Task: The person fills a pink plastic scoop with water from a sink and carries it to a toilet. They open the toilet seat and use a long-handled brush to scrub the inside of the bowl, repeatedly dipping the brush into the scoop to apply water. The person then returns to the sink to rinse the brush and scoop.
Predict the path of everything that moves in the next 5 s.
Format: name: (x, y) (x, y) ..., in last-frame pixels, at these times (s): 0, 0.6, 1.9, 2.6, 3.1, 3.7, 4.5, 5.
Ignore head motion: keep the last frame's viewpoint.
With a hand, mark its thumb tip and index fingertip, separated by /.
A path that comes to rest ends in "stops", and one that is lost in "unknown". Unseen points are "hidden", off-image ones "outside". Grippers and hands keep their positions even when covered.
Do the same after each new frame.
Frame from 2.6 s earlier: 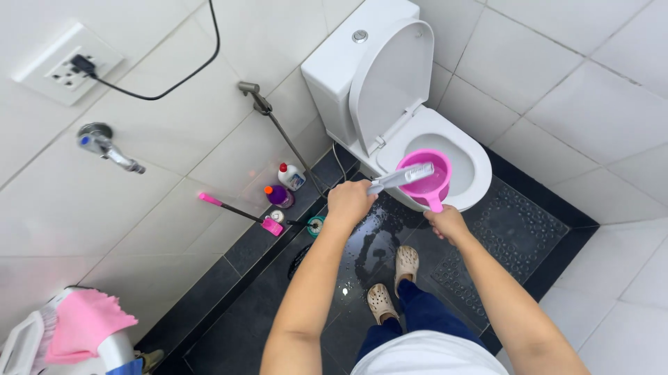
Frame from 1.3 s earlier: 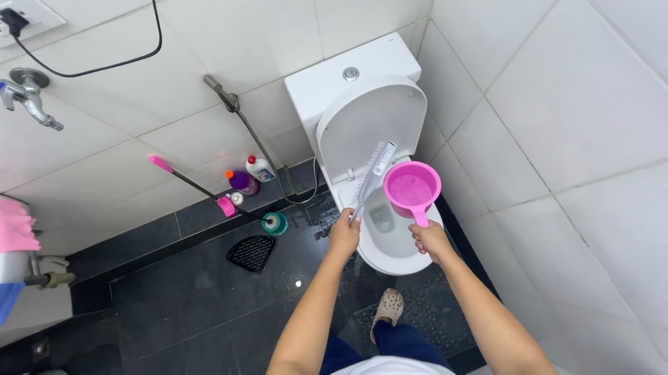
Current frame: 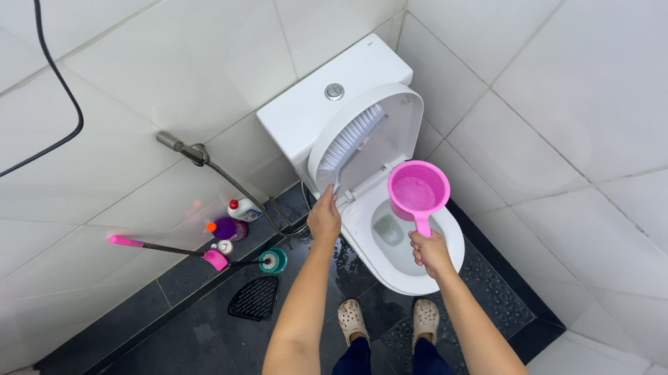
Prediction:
pink plastic scoop: (419, 194) (450, 192) (447, 189) (452, 195) (434, 216) (421, 223) (475, 170) (491, 171)
grey long-handled scrub brush: (348, 148) (394, 140) (377, 167) (390, 134) (348, 178) (317, 186) (377, 155) (398, 133)
left hand: (335, 199)/(334, 188) (376, 182)/(374, 174) (362, 206)/(359, 200) (374, 182)/(371, 177) (336, 239)/(331, 228) (323, 224)/(314, 205) (397, 196)/(377, 182) (406, 182)/(394, 162)
right hand: (409, 233)/(414, 236) (445, 229)/(450, 234) (448, 227)/(453, 231) (451, 238)/(456, 242) (423, 256)/(427, 264) (415, 266)/(420, 275) (474, 213)/(479, 217) (485, 215)/(489, 219)

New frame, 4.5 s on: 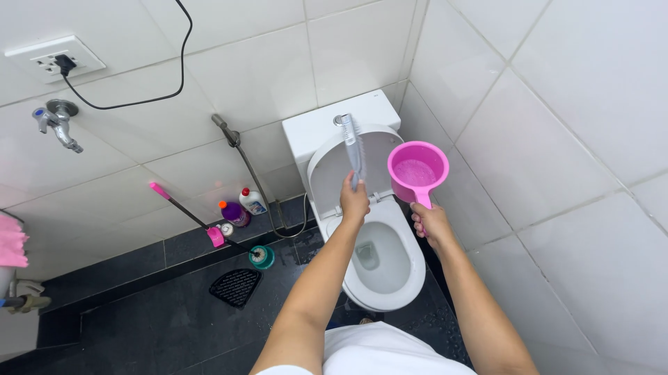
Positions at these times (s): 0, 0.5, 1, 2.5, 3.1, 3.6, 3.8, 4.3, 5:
pink plastic scoop: (417, 173) (432, 179) (437, 189) (368, 212) (365, 227) (352, 223) (353, 224) (362, 244) (362, 245)
grey long-handled scrub brush: (353, 149) (374, 141) (400, 161) (345, 170) (343, 196) (318, 210) (318, 189) (318, 220) (319, 220)
left hand: (360, 181)/(351, 170) (373, 178)/(368, 162) (385, 186)/(391, 174) (320, 200)/(319, 200) (323, 215)/(323, 215) (310, 242)/(310, 242) (312, 232)/(314, 229) (315, 249)/(314, 250) (305, 246)/(304, 246)
right hand: (412, 204)/(416, 209) (423, 211)/(425, 215) (426, 219)/(430, 223) (351, 235)/(352, 243) (347, 249)/(345, 259) (341, 249)/(339, 258) (343, 251)/(343, 262) (356, 274)/(358, 284) (356, 271)/(356, 282)

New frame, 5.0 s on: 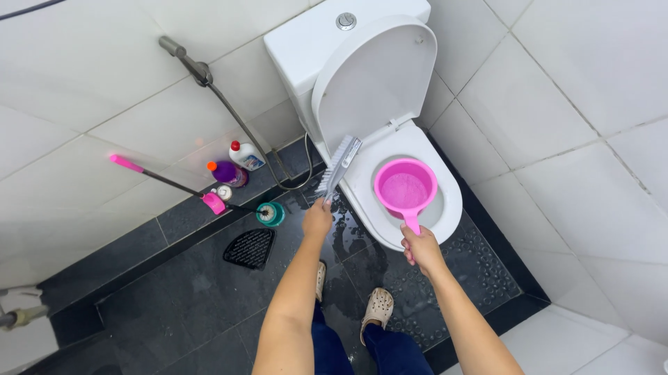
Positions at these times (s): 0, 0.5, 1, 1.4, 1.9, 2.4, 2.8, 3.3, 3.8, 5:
pink plastic scoop: (405, 192) (380, 152) (384, 130) (402, 112) (408, 170) (442, 205) (469, 239) (477, 252) (429, 239) (429, 297)
grey long-handled scrub brush: (338, 169) (338, 145) (337, 145) (371, 116) (371, 143) (382, 130) (430, 176) (436, 221) (362, 205) (394, 253)
left hand: (328, 201)/(325, 201) (319, 168)/(320, 167) (317, 169)/(319, 165) (349, 140)/(349, 138) (345, 159)/(348, 156) (366, 155)/(367, 151) (406, 193)/(407, 190) (409, 239)/(409, 234) (334, 228)/(336, 223) (369, 273)/(371, 270)
right hand: (402, 223)/(404, 235) (367, 184)/(369, 194) (364, 160)/(372, 169) (375, 141)/(382, 150) (384, 190)/(385, 194) (407, 226)/(409, 230) (438, 260)/(439, 264) (442, 270)/(444, 273) (395, 259)/(397, 262) (393, 303)/(391, 306)

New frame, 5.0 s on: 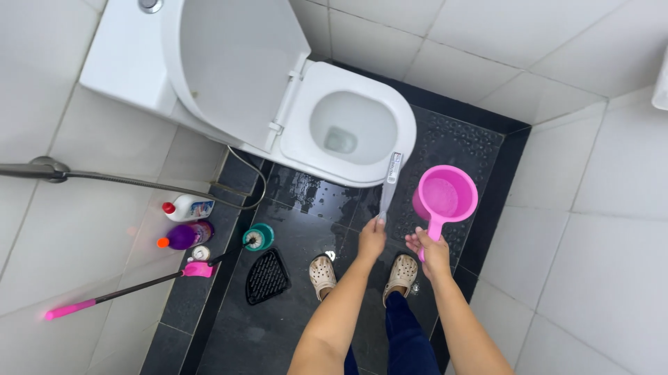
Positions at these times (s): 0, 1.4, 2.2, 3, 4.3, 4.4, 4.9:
pink plastic scoop: (445, 199) (457, 161) (428, 91) (378, 24) outside outside outside
grey long-handled scrub brush: (389, 185) (423, 162) (374, 103) (329, 51) outside outside outside
white toilet seat: (350, 125) (350, 125) (310, 56) (243, 30) (235, 48) stops
left hand: (381, 220)/(382, 215) (380, 177)/(376, 148) (295, 102)/(284, 82) (223, 62)/(217, 52) (277, 41)/(268, 40) (280, 39)/(272, 39) (272, 35)/(268, 35)
right hand: (419, 229)/(420, 232) (425, 185)/(431, 183) (388, 144)/(395, 143) (350, 88)/(355, 83) outside outside outside

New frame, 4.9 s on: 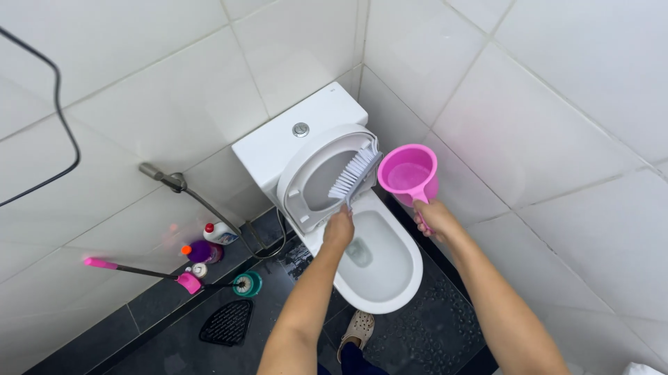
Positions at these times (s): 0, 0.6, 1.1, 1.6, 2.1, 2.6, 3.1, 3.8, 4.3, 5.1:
pink plastic scoop: (408, 176) (341, 160) (300, 208) (298, 204) (341, 248) (354, 250) (374, 238) (408, 246) (421, 269) (428, 304)
grey long-handled scrub brush: (356, 178) (289, 198) (259, 219) (264, 223) (278, 226) (303, 250) (334, 218) (357, 214) (365, 220) (388, 298)
left hand: (349, 213)/(347, 207) (287, 235)/(286, 231) (249, 256)/(250, 250) (253, 265)/(252, 259) (262, 267)/(265, 254) (291, 278)/(291, 270) (321, 241)/(320, 236) (347, 232)/(345, 229) (353, 242)/(352, 239) (373, 308)/(372, 305)
right hand: (414, 205)/(417, 212) (337, 179)/(345, 196) (296, 226)/(296, 245) (299, 230)/(299, 242) (331, 267)/(333, 273) (341, 281)/(345, 283) (364, 273)/(368, 275) (398, 272)/(400, 275) (413, 289)/(410, 289) (407, 324)/(414, 322)

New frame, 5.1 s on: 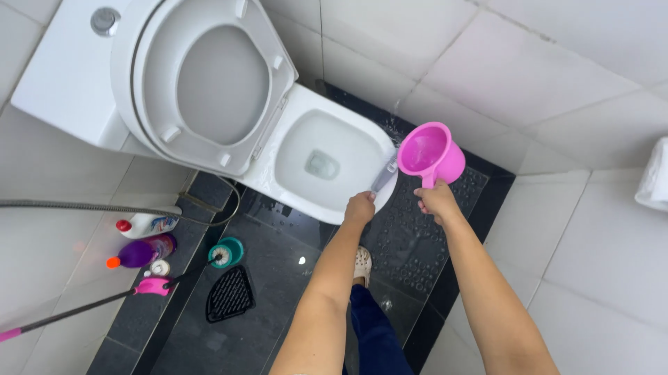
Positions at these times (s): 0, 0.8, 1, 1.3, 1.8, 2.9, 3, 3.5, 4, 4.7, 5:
pink plastic scoop: (430, 155) (364, 220) (338, 203) (311, 170) (325, 99) (398, 129) (404, 144) (400, 189) (347, 280) outside outside
grey long-handled scrub brush: (384, 176) (317, 225) (297, 212) (281, 196) (289, 118) (320, 105) (345, 123) (314, 200) (234, 275) outside outside
left hand: (373, 194)/(370, 193) (313, 255)/(314, 250) (297, 244)/(296, 239) (284, 227)/(283, 224) (287, 148)/(285, 146) (321, 137)/(322, 137) (337, 154)/(340, 153) (307, 229)/(305, 224) (239, 320)/(232, 304) outside outside
right hand: (416, 189)/(423, 184) (355, 257)/(363, 249) (333, 241)/(341, 231) (308, 211)/(318, 199) (317, 143)/(329, 130) (394, 153)/(391, 160) (399, 166)/(394, 174) (397, 217)/(392, 224) (364, 317)/(359, 322) outside outside

